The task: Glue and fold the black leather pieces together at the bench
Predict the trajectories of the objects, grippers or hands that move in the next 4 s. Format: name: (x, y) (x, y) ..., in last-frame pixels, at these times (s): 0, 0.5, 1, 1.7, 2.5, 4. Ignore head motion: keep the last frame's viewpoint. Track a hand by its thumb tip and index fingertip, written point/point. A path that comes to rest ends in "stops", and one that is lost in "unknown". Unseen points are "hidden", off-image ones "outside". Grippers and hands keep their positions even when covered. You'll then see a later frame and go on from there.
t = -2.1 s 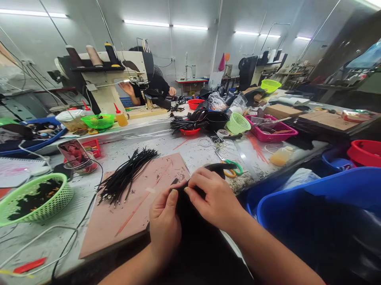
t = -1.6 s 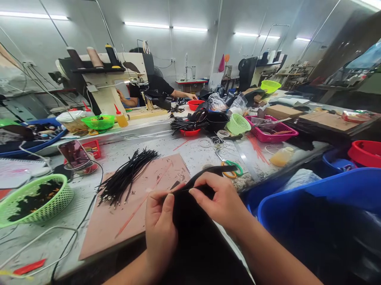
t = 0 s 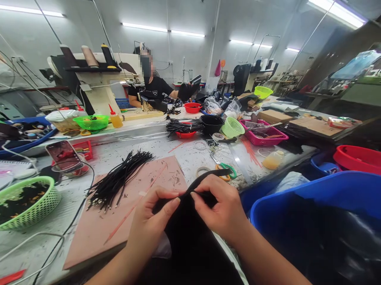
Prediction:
left hand: (178, 200)/(175, 201) (189, 201)/(185, 193) (188, 201)/(191, 187) (187, 201)/(188, 191) (186, 200)/(195, 187) (185, 199)/(191, 195)
right hand: (198, 193)/(198, 199) (192, 193)/(193, 187) (200, 189)/(205, 195) (193, 194)/(198, 197) (194, 188)/(196, 194) (189, 193)/(190, 195)

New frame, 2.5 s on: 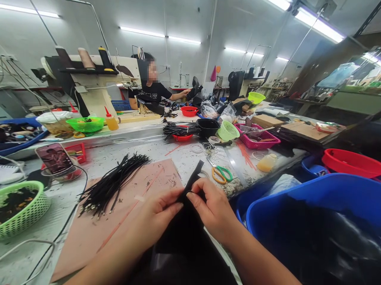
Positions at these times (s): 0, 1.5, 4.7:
left hand: (184, 204)/(193, 191) (183, 203)/(189, 199) unknown
right hand: (192, 192)/(194, 198) (187, 197)/(188, 199) (196, 226)/(194, 217)

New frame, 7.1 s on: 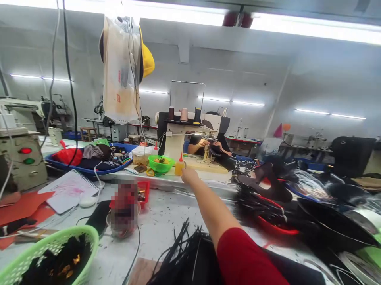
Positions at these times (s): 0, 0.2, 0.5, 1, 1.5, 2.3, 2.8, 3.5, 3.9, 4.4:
yellow glue bottle with red nozzle: (179, 168) (179, 171) (180, 172) (258, 206) hidden hidden hidden hidden hidden hidden
right hand: (181, 176)/(182, 172) (178, 168)/(180, 164) (181, 168)/(182, 163) (260, 166)/(251, 149) unknown

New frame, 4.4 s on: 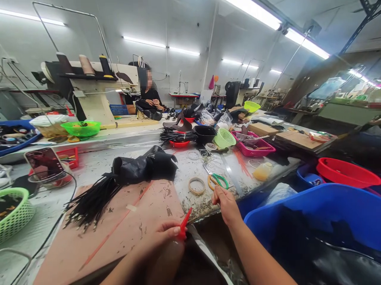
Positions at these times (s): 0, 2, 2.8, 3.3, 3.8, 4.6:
black leather piece: (145, 168) (145, 168) (134, 162) (141, 189) (132, 196) (133, 199)
yellow glue bottle with red nozzle: (173, 252) (197, 219) (230, 201) (226, 195) (215, 185) (178, 164)
left hand: (182, 228)/(184, 230) (201, 240)/(207, 218) (169, 183)/(168, 179) (160, 199)/(163, 190) (152, 198)/(153, 188) (152, 202)/(151, 189)
right hand: (214, 183)/(215, 199) (206, 205)/(190, 212) (233, 199)/(229, 194) (231, 192)/(227, 185) (218, 184)/(214, 179) (176, 164)/(179, 163)

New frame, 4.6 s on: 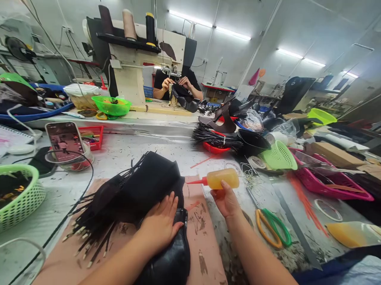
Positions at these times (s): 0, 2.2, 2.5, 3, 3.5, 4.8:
yellow glue bottle with red nozzle: (221, 180) (250, 278) (224, 255) (225, 258) (224, 252) (222, 255)
right hand: (220, 180)/(221, 176) outside (262, 278)/(255, 255) (246, 238)/(240, 235) (232, 239)/(228, 231) (232, 228)/(230, 231)

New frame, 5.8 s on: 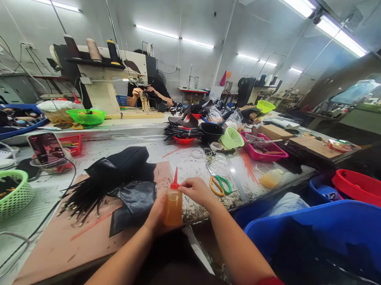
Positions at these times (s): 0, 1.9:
yellow glue bottle with red nozzle: (173, 206) (166, 223)
left hand: (169, 190)/(177, 190) (165, 209)/(169, 204)
right hand: (179, 188)/(179, 192) (211, 202)/(211, 198)

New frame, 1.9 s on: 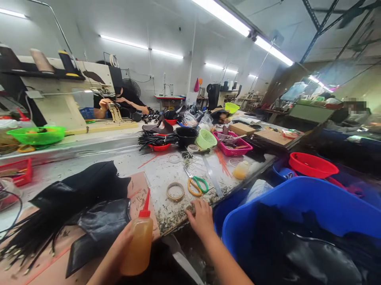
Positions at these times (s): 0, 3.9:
yellow glue bottle with red nozzle: (138, 243) (151, 235)
left hand: (135, 227)/(143, 220) (150, 225)/(148, 221)

